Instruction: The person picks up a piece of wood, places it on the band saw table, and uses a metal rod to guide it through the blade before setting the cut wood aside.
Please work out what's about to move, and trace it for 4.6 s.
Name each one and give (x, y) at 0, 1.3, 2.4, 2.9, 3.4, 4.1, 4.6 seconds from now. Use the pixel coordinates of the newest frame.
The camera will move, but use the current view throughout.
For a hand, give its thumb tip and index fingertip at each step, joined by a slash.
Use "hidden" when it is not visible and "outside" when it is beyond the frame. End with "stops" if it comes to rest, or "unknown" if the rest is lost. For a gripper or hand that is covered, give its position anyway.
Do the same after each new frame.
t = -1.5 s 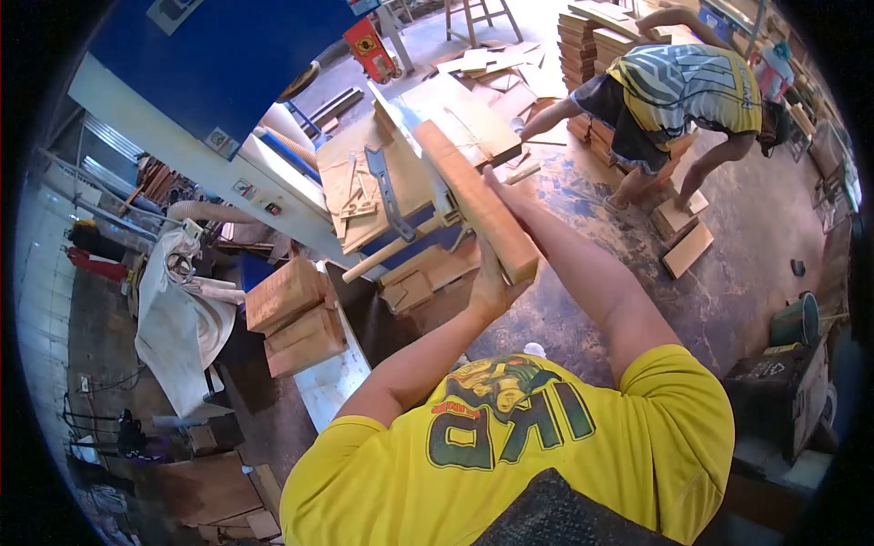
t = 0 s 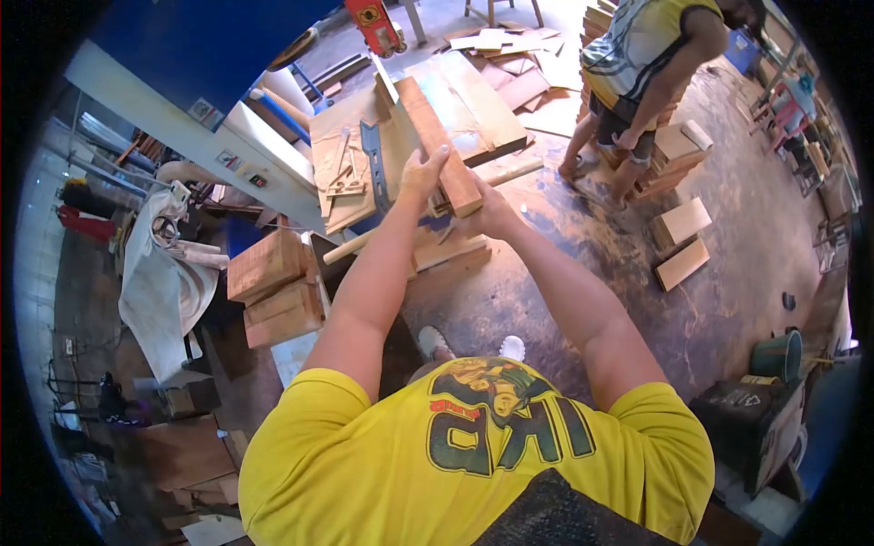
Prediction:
thick wooden block: (437, 143) (435, 141) (429, 128) (428, 127) (426, 124) stops
left hand: (444, 149)/(437, 147) (442, 145)/(434, 147) (468, 202)/(434, 156) (465, 194)/(427, 157) (463, 189)/(427, 160) (461, 182)/(428, 158) (460, 180)/(428, 163)
right hand: (454, 223)/(460, 169) (465, 213)/(452, 168) (461, 204)/(449, 162) (463, 201)/(453, 168) (468, 193)/(463, 178) (467, 183)/(464, 170) (459, 180)/(460, 168)

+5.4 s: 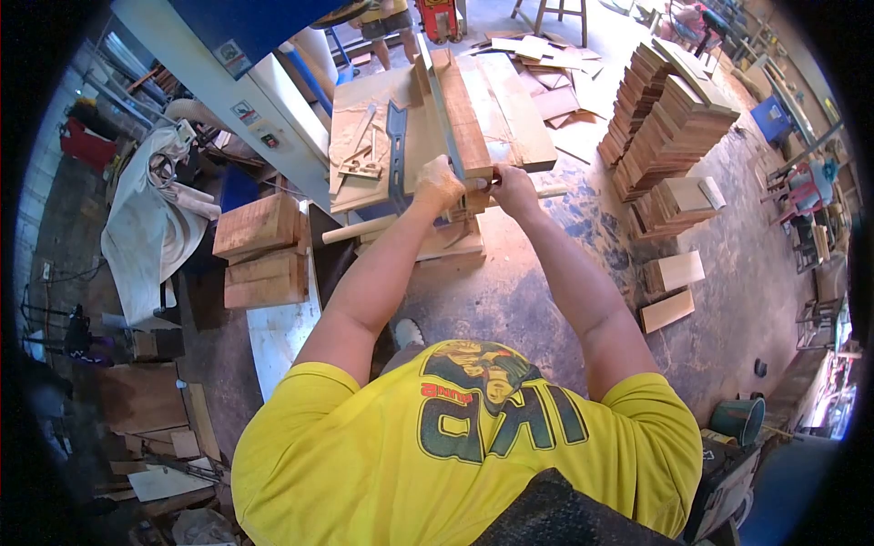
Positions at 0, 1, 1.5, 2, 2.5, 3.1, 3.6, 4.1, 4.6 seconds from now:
blue curved metal bar: (397, 154) (397, 154) (396, 144) (400, 175) (524, 278) (527, 260) (523, 252) (517, 248) (514, 245)
left hand: (484, 186)/(451, 167) (468, 176)/(449, 166) (457, 170)/(447, 163) (457, 171)/(447, 164) (469, 168)/(444, 163) (477, 164)/(449, 166) (476, 158)/(448, 161) (459, 153)/(445, 158) (459, 149)/(445, 156)
right hand: (484, 185)/(486, 172) (470, 236)/(481, 234) (386, 213)/(389, 191) (433, 251)/(429, 235) (540, 359)/(542, 331) (530, 332)/(532, 301) (526, 329)/(528, 292) (524, 323)/(525, 286) (523, 322)/(524, 285)

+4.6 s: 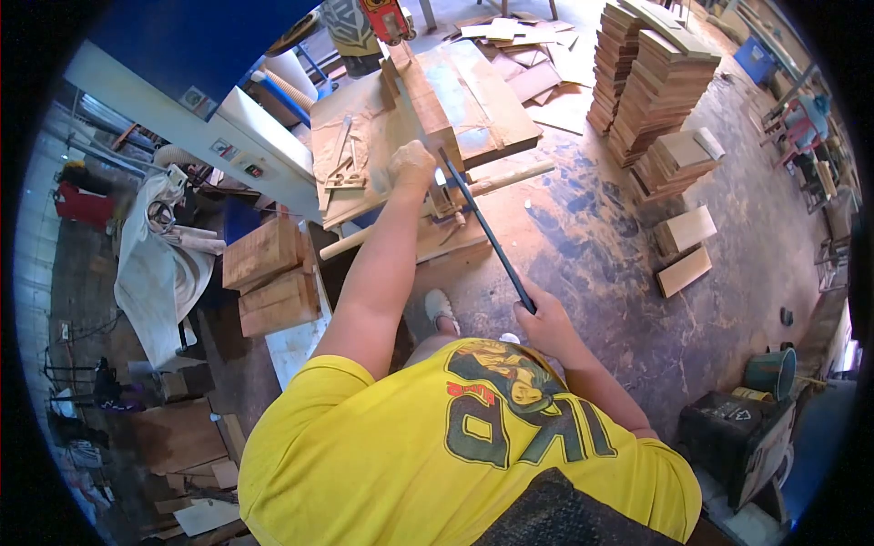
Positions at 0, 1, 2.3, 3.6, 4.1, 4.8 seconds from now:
thick wooden block: (425, 101) (421, 94) (415, 94) (409, 85) stops
blue curved metal bar: (488, 231) (480, 220) (472, 213) (464, 199) (462, 193) (456, 180)
right hand: (521, 307)/(517, 269) (510, 295)/(506, 253) (496, 271)/(497, 238) (486, 255)/(490, 224) (484, 249)/(488, 220) (478, 238)/(482, 209)

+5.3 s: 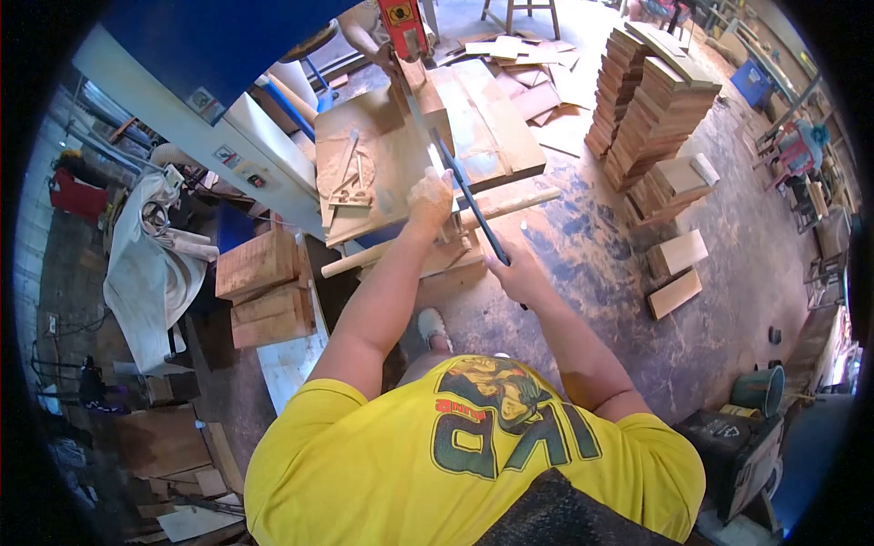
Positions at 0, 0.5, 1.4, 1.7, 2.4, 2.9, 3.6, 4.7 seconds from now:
thick wooden block: (429, 100) (425, 97) (424, 91) (425, 92) (422, 88) (420, 85) (417, 83) (409, 81)
blue curved metal bar: (472, 203) (468, 196) (464, 184) (463, 182) (460, 175) (458, 170) (455, 164) (392, 176)
right hand: (487, 258)/(490, 230) (481, 250)/(485, 222) (475, 235)/(480, 210) (473, 232)/(479, 209) (470, 225)/(474, 203) (467, 215)/(469, 195) (463, 212)/(472, 194) (394, 228)/(392, 202)

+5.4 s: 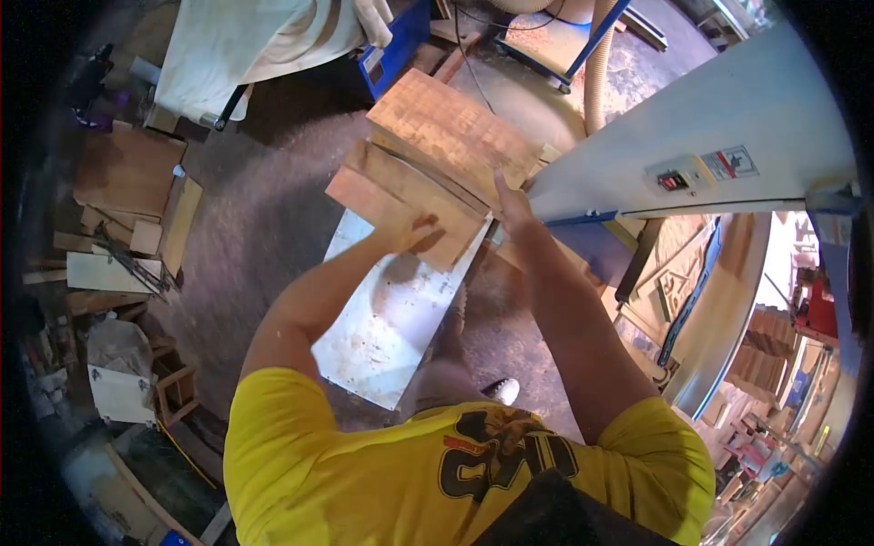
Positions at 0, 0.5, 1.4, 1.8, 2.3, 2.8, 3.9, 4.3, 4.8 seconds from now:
thick wooden block: (451, 134) (462, 195) (636, 512) (642, 520) (670, 457) (694, 463) (722, 411) stops
left hand: (430, 230)/(430, 221) (418, 231)/(437, 232) (651, 486)/(681, 479) (639, 515)/(640, 512) (629, 466)/(625, 472) (661, 468)/(665, 451) (721, 416)/(715, 375) stops
right hand: (497, 182)/(502, 191) (496, 258)/(497, 253) (633, 516)/(654, 511) (652, 500)/(663, 488) (694, 483)/(715, 461) (634, 500)/(672, 470) (669, 443)/(704, 427) (668, 448)/(707, 421) (671, 451)/(708, 419)

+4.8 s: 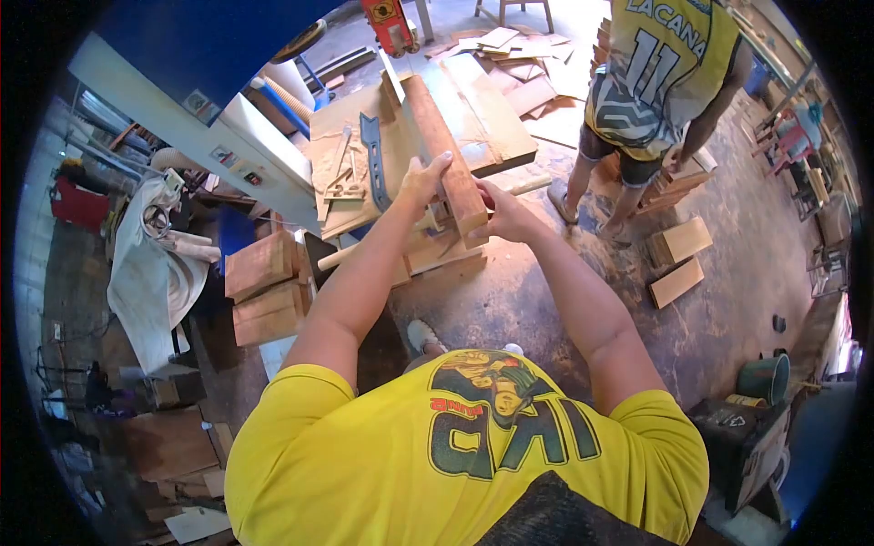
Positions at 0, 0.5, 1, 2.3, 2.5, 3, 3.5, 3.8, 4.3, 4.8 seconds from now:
thick wooden block: (445, 156) (444, 154) (443, 150) (438, 138) (438, 137) (434, 132) (432, 130) (431, 129) (429, 122) (429, 121)
left hand: (449, 155)/(430, 161) (449, 153)/(428, 159) (448, 153)/(429, 159) (475, 214)/(431, 166) (472, 213)/(425, 170) (470, 205)/(424, 170) (469, 198)/(429, 173) (466, 194)/(427, 171) (464, 188)/(429, 168) (457, 183)/(429, 167)
right hand: (472, 241)/(465, 178) (471, 238)/(465, 178) (468, 232)/(464, 177) (463, 219)/(459, 168) (463, 219)/(458, 165) (461, 211)/(456, 163) (457, 205)/(454, 160) (456, 201)/(452, 155) (452, 195)/(443, 156) (460, 192)/(458, 173)

